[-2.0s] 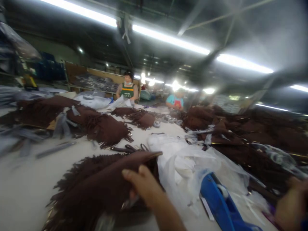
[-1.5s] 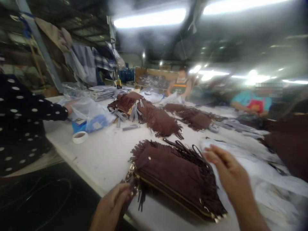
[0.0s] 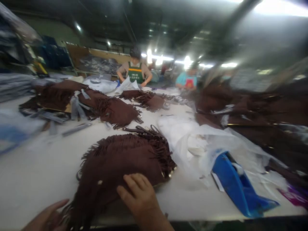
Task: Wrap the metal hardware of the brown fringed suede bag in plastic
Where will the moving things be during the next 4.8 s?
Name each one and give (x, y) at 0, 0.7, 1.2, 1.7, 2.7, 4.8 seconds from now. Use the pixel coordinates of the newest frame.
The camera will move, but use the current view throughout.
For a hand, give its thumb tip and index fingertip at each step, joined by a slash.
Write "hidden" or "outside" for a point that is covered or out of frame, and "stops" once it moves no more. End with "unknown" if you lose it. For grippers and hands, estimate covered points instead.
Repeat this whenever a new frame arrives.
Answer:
brown fringed suede bag: (123, 168) (122, 162) (132, 165) stops
small clear plastic sleeve: hidden hidden hidden hidden (176, 208) outside
right hand: (124, 195)/(119, 188) (124, 190)/(123, 184) (219, 176)/(213, 168) (208, 184)/(204, 177) (189, 206)/(184, 200) unknown

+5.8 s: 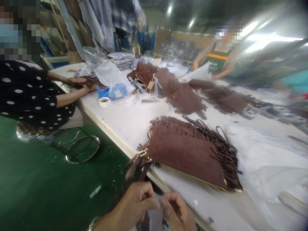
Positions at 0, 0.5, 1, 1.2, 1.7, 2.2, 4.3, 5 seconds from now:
small clear plastic sleeve: (155, 216) (155, 202) (146, 205) (148, 211) (150, 215) (154, 220) (152, 210) (152, 208)
left hand: (160, 201)/(154, 204) (151, 189)/(147, 200) (151, 207)/(152, 187) (153, 197)/(151, 205) (155, 199)/(152, 205) (158, 212)/(151, 215) (151, 205)/(148, 209) (150, 202)/(144, 209)
right hand: (163, 200)/(162, 205) (157, 207)/(158, 199) (160, 199)/(158, 205) (159, 202)/(157, 206) (161, 204)/(158, 207) (166, 201)/(166, 218) (167, 199)/(165, 191) unknown

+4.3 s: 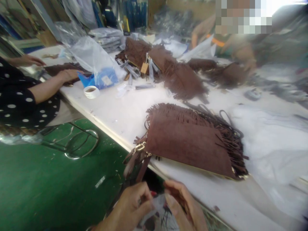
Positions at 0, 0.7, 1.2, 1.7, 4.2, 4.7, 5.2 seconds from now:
brown fringed suede bag: (192, 139) (192, 139) (192, 139) (190, 136) (186, 133) (200, 137) (209, 141)
small clear plastic sleeve: (155, 209) (154, 205) hidden hidden (155, 149) (151, 143) (148, 138)

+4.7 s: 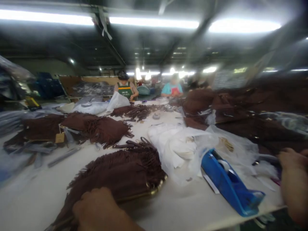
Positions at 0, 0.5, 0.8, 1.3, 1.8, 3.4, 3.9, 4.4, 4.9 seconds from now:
brown fringed suede bag: (116, 180) (122, 176) (126, 180) (133, 178) (135, 177) hidden (131, 178) (133, 180) (129, 178)
right hand: (79, 226)/(82, 216) (79, 226)/(80, 218) outside (108, 217)/(100, 207) outside unknown

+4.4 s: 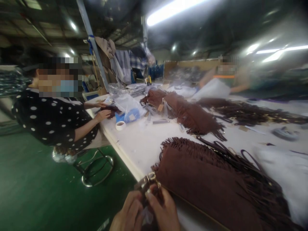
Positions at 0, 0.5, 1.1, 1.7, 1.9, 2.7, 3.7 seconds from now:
brown fringed suede bag: (212, 187) (198, 175) (193, 172) (199, 174) (201, 175) (197, 173) (199, 176)
small clear plastic sleeve: (146, 215) (143, 210) (135, 217) (144, 217) (144, 213) (149, 216) (149, 208)
right hand: (148, 193)/(150, 190) (145, 192)/(148, 194) (147, 188)/(149, 193) (151, 192)/(152, 196) (159, 187)/(157, 198) (156, 183)/(157, 194) (155, 188)/(157, 192)

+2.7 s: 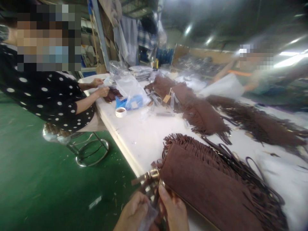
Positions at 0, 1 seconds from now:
small clear plastic sleeve: (149, 217) (150, 209)
left hand: (150, 200)/(150, 207) (160, 217)/(159, 204)

